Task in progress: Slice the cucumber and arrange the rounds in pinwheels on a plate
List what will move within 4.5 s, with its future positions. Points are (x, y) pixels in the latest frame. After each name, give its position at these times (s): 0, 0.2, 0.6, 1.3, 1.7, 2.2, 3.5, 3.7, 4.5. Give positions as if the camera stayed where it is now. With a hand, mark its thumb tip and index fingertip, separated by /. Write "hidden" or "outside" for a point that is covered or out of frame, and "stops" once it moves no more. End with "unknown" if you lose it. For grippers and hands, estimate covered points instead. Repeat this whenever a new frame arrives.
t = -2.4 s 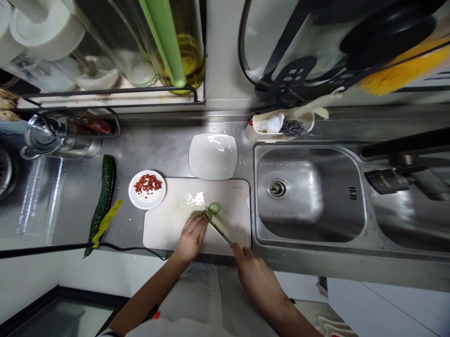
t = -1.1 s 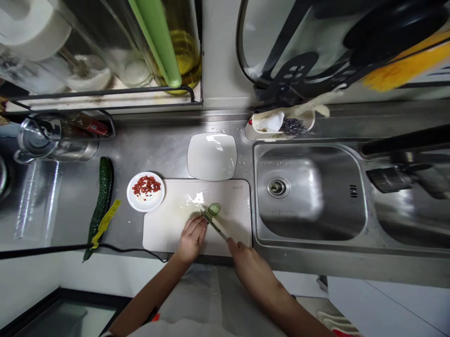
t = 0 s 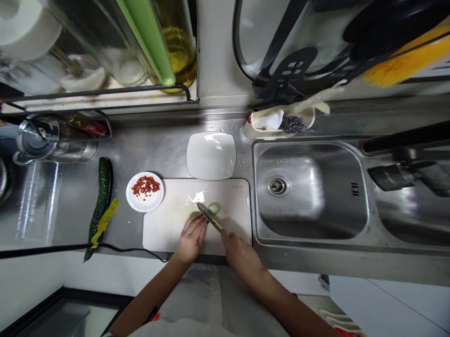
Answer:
kitchen knife with black handle: (214, 223) (213, 222) (222, 220) (228, 221) (231, 231) (223, 230) (222, 236) (222, 236) (218, 230)
left hand: (205, 228)/(210, 219) (205, 228)/(210, 220) (204, 228)/(210, 220) (220, 231)/(222, 224) (219, 218)/(221, 212) (205, 228)/(208, 220) stops
right hand: (232, 241)/(223, 236) (230, 240)/(222, 235) (242, 245)/(232, 235) (241, 240)/(231, 224) (245, 251)/(233, 233) (238, 252)/(230, 240) (246, 262)/(232, 248) (245, 261)/(232, 250) (240, 254)/(230, 249)

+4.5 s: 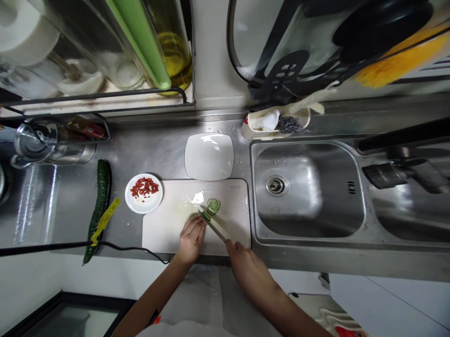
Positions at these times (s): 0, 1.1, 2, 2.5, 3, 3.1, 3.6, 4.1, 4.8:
kitchen knife with black handle: (217, 230) (212, 223) (222, 236) (223, 239) (220, 236) (220, 235) (216, 229) (214, 225) (221, 223)
right hand: (239, 254)/(229, 249) (228, 241)/(222, 237) (244, 262)/(232, 253) (245, 265)/(233, 256) (242, 259)/(231, 255) (242, 258)/(231, 255) (237, 251)/(228, 247) (232, 245)/(224, 240) (234, 239)/(230, 238)

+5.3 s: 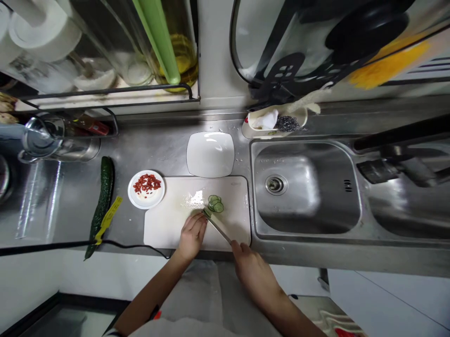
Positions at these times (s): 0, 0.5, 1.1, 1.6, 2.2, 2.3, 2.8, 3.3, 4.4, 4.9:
kitchen knife with black handle: (221, 232) (222, 232) (220, 228) (218, 223) (215, 220) (214, 220) (212, 217) (218, 223) (220, 230) (218, 225)
right hand: (243, 256)/(233, 250) (244, 257)/(233, 251) (241, 251)/(232, 248) (237, 246)/(229, 241) (232, 240)/(224, 236) (232, 238)/(224, 235) (228, 234)/(222, 232) (238, 246)/(230, 242) (241, 253)/(231, 248) (238, 247)/(229, 244)

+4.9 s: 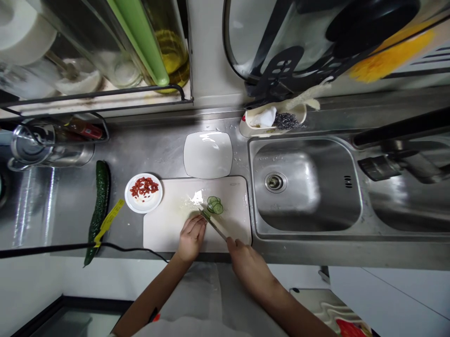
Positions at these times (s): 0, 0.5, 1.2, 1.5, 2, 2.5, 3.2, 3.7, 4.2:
kitchen knife with black handle: (218, 227) (216, 225) (214, 221) (214, 220) (219, 226) (229, 229) (231, 234) (232, 233) (212, 232)
cut cucumber piece: (202, 215) (202, 216) (203, 219) (198, 221) (162, 219) (157, 232) stops
thin cucumber slice: hidden hidden hidden hidden hidden hidden (207, 207) (198, 210) (195, 209)
left hand: (204, 225)/(209, 220) (204, 225)/(209, 219) (205, 227)/(208, 218) (197, 230)/(200, 218) (163, 225)/(161, 213) (208, 224)/(211, 220) (205, 205)/(206, 208) (194, 212)/(195, 215) (188, 211)/(191, 212)
right hand: (239, 250)/(230, 246) (234, 244)/(226, 241) (233, 239)/(224, 234) (231, 237)/(225, 233) (234, 242)/(225, 227) (243, 245)/(230, 228) (239, 247)/(233, 244) (239, 246)/(234, 244) (225, 248)/(218, 239)

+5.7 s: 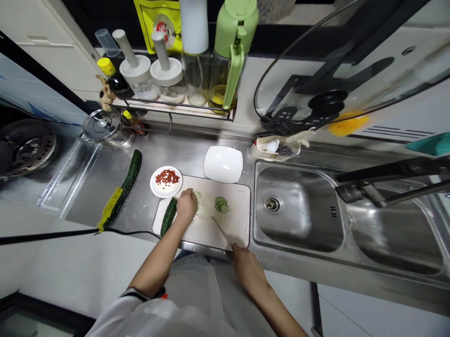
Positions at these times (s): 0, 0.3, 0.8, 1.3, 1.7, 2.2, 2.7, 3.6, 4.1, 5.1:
kitchen knife with black handle: (225, 236) (224, 234) (224, 234) (224, 233) (224, 233) (225, 232) (222, 220) (219, 218) (226, 229) (228, 232)
thin cucumber slice: hidden hidden hidden (220, 201) (219, 201) (210, 204) (208, 204) (208, 204) (199, 197) (196, 194)
left hand: (192, 195)/(193, 191) (209, 201)/(209, 194) (217, 202)/(218, 199) (217, 202)/(220, 200) (221, 200)/(221, 200) (206, 204)/(208, 205) (201, 202)/(204, 205) (202, 202)/(204, 204) (194, 197)/(196, 199) (223, 207)/(228, 205)
right hand: (241, 256)/(232, 251) (241, 256)/(233, 252) (241, 255)/(232, 251) (241, 255)/(232, 251) (242, 255)/(232, 250) (240, 253)/(234, 251) (233, 237)/(228, 233) (232, 235)/(226, 231) (246, 253)/(235, 246) (243, 251)/(234, 246)

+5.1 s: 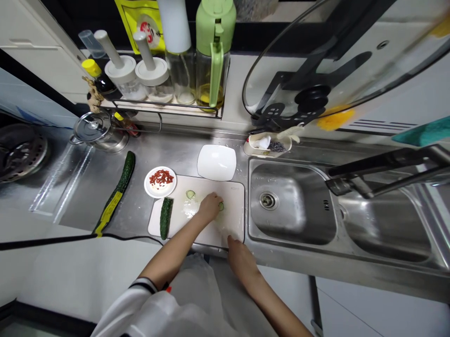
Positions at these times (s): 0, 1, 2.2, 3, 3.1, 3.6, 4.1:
thin cucumber slice: hidden (202, 206) (202, 206) (191, 194) stops
left hand: (218, 205)/(223, 203) (197, 205)/(200, 205) (198, 205)/(200, 205) (185, 193)/(188, 193) (185, 194)/(187, 192) (213, 202)/(214, 199) (217, 203)/(218, 202)

